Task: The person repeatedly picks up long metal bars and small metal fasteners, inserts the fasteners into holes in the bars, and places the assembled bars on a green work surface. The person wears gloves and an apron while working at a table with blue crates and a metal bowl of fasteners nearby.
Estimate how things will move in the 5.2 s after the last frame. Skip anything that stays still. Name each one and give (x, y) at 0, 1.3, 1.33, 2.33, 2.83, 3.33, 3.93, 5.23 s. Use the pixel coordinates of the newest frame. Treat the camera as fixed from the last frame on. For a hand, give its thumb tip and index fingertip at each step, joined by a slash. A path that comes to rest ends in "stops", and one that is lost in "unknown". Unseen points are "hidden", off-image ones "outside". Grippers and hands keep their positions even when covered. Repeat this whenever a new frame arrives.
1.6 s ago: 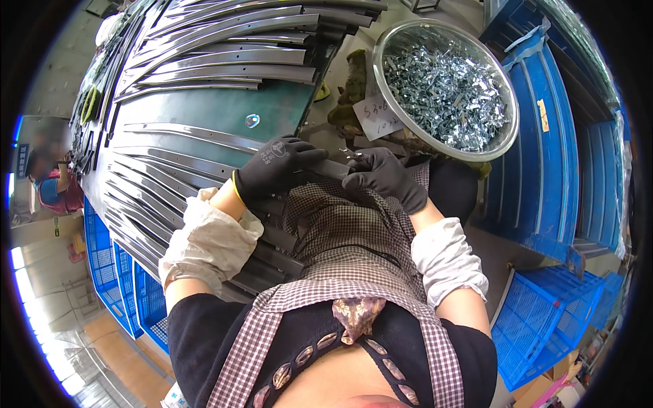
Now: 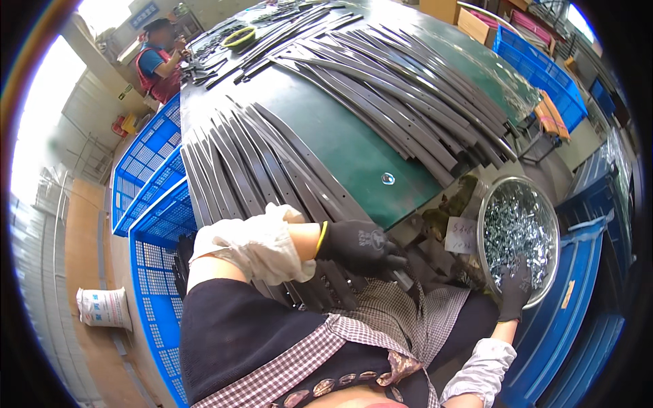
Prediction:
long dark metal bar: (349, 108) (364, 158) (360, 161) (360, 159) (363, 170) (377, 185) (375, 181) (370, 182)
small metal pliers: hidden hidden hidden (469, 281) (453, 285) (419, 287) (427, 271) (449, 284)
small silver clip: hidden hidden hidden (445, 278) (431, 280) (405, 288) (420, 256) (414, 262)
left hand: (377, 275)/(397, 262) (395, 219)/(412, 211) (393, 221)/(410, 210) (407, 228)/(423, 220) (394, 238)/(418, 229) (385, 289)/(402, 285) (399, 252)/(422, 239) (400, 256)/(427, 245)
right hand: (504, 271)/(520, 258) (524, 275)/(526, 261) (523, 275)/(526, 260) (452, 285)/(451, 277) (433, 290)/(432, 284) (400, 296)/(407, 284) (412, 279)/(423, 269) (452, 283)/(456, 284)

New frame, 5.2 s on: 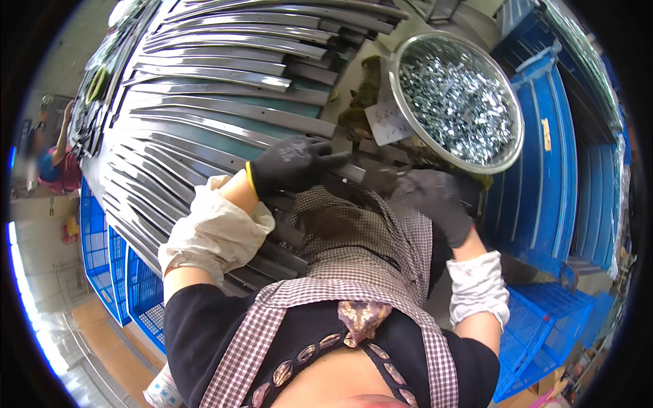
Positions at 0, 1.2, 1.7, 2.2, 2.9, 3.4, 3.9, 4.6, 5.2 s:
long dark metal bar: (235, 108) (238, 127) (242, 128) (242, 128) (243, 133) (244, 134) (243, 137) (193, 213) hidden
long dark metal bar: hidden (211, 74) (211, 74) (211, 74) (211, 74) (211, 74) (211, 74) (211, 74) (196, 76)
small metal pliers: (400, 182) (474, 122) (356, 196) (357, 183) (363, 159) (369, 181) (370, 185) hidden hidden
small silver clip: hidden hidden (350, 187) (345, 171) (356, 154) hidden hidden hidden hidden
left hand: (327, 181)/(348, 155) (300, 156)/(311, 135) (344, 208)/(350, 193) (330, 205)/(347, 178) (319, 175)/(333, 154) (323, 174)/(333, 154) (325, 177)/(341, 158) (280, 241)/(304, 223) (255, 98)/(260, 77)
right hand: (401, 179)/(408, 177) (473, 125)/(470, 116) (362, 209)/(355, 193) (343, 211)/(347, 196) (350, 181)/(352, 176) (377, 191)/(379, 191) (373, 187)/(378, 184) (439, 122)/(449, 106) (462, 118)/(464, 115)

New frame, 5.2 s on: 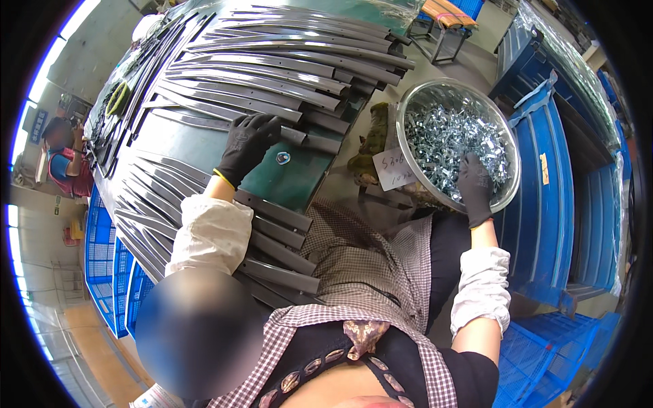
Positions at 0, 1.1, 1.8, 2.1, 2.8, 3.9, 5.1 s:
long dark metal bar: (222, 113) (268, 171) (266, 175) (264, 175) (267, 180) (246, 200) (246, 200)
long dark metal bar: (250, 129) (250, 129) (250, 129) (250, 129) (250, 129) (243, 129) (277, 177)
small metal pliers: hidden (366, 226) (372, 211) (372, 207) (375, 226) (471, 170) (369, 236)
small silver clip: hidden (356, 215) (354, 204) (354, 200) hidden hidden hidden
left hand: (274, 139)/(280, 120) (340, 246)/(355, 233) (334, 220)/(351, 198) (334, 217)/(350, 198) (338, 220)/(350, 201) (290, 151)/(294, 127) (344, 257)/(362, 249)
right hand: (464, 163)/(466, 160) (353, 255)/(353, 228) (363, 232)/(367, 221) (368, 219)/(370, 214) (378, 229)/(383, 227) (469, 172)/(471, 168) (354, 265)/(361, 238)

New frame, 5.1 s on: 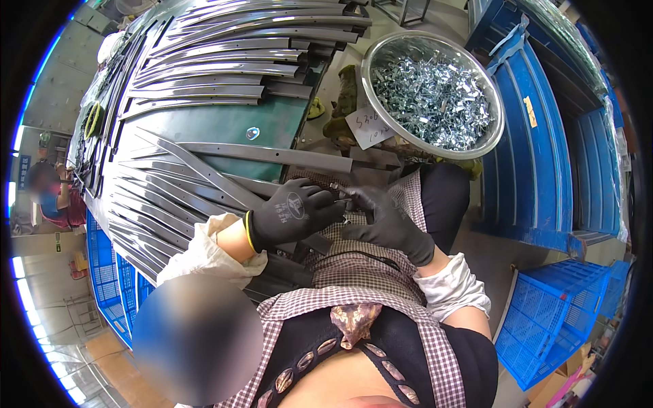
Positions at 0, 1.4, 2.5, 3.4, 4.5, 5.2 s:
long dark metal bar: (245, 152) (250, 154) (208, 178) (221, 151) stops
long dark metal bar: (194, 90) (194, 90) (194, 90) (214, 116) (244, 134) (244, 133)
small metal pliers: (349, 195) (366, 182) hidden (459, 111) (353, 191) (354, 164)
small silver clip: hidden hidden hidden hidden (340, 183) (339, 161)
left hand: (327, 221)/(343, 209) (310, 177)/(329, 153) (265, 218)/(275, 196) (264, 139)/(264, 118) (334, 218)/(344, 207) (318, 170)/(328, 153)
right hand: (338, 228)/(341, 199) (372, 186)/(376, 187) (442, 131)/(452, 116) (455, 115)/(459, 114) (343, 224)/(339, 187) (341, 181)/(344, 172)

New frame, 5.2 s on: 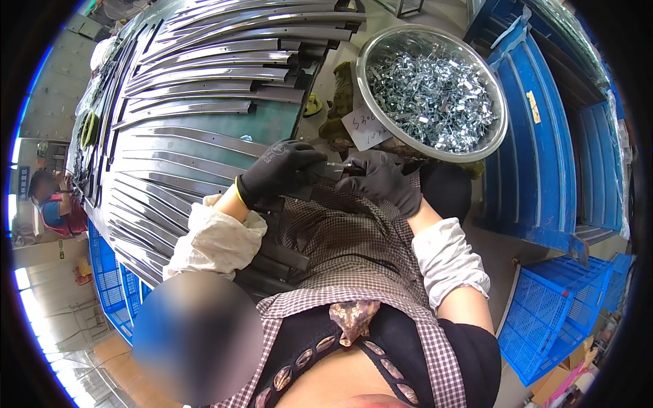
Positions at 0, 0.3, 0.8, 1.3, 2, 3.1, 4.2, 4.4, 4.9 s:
long dark metal bar: (235, 144) (232, 144) (231, 152) (230, 158) (190, 224) hidden hidden hidden hidden
long dark metal bar: (184, 107) (184, 107) (184, 107) (184, 107) (184, 107) (184, 107) (235, 147) stops
small metal pliers: (351, 168) (350, 161) (360, 181) (359, 183) hidden (357, 217) (354, 160) (352, 157) (357, 176)
small silver clip: hidden hidden hidden hidden hidden (347, 201) (340, 157) (341, 156) hidden
left hand: (313, 177)/(324, 158) (313, 174)/(323, 157) (315, 177)/(329, 155) (316, 185)/(333, 162) (276, 227)/(290, 209) (342, 220)/(349, 203) (317, 178)/(324, 157) (318, 178)/(325, 157) (314, 179)/(330, 150)
right hand: (338, 187)/(341, 176) (336, 179)/(346, 177) (368, 185)/(372, 183) (364, 189)/(367, 184) (433, 121)/(440, 112) (344, 224)/(343, 212) (339, 181)/(347, 171) (340, 178)/(344, 173) (361, 183)/(367, 181)

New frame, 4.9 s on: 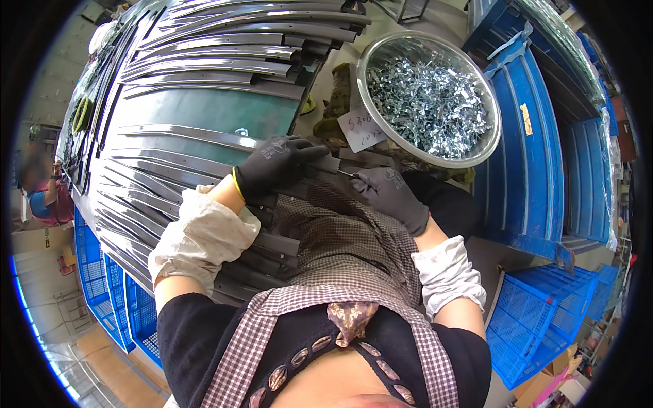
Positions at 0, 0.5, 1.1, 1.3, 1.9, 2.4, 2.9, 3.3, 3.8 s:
long dark metal bar: (230, 140) (227, 143) (195, 215) hidden hidden hidden hidden hidden hidden
long dark metal bar: (214, 82) (214, 82) (214, 82) (214, 82) (220, 120) (220, 139) (230, 143) (228, 140) (225, 140)
small metal pliers: (351, 176) (359, 178) hidden hidden hidden hidden (360, 182) (359, 174) (345, 152)
small silver clip: hidden hidden hidden hidden hidden hidden (338, 199) (346, 173) (333, 146)
left hand: (309, 176)/(326, 149) (309, 178)/(325, 155) (271, 230)/(292, 205) (244, 108)/(248, 78) (261, 141)/(268, 122) (278, 157)/(285, 137) (319, 216)/(333, 197) (310, 176)/(327, 154) (309, 175)/(321, 153)
right hand: (354, 184)/(360, 182) (368, 183)/(372, 177) (430, 138)/(441, 122) (433, 131)/(440, 123) (443, 114)/(442, 124) (450, 113)/(447, 115) (341, 209)/(336, 200) (340, 195)/(347, 174) (332, 174)/(335, 169)

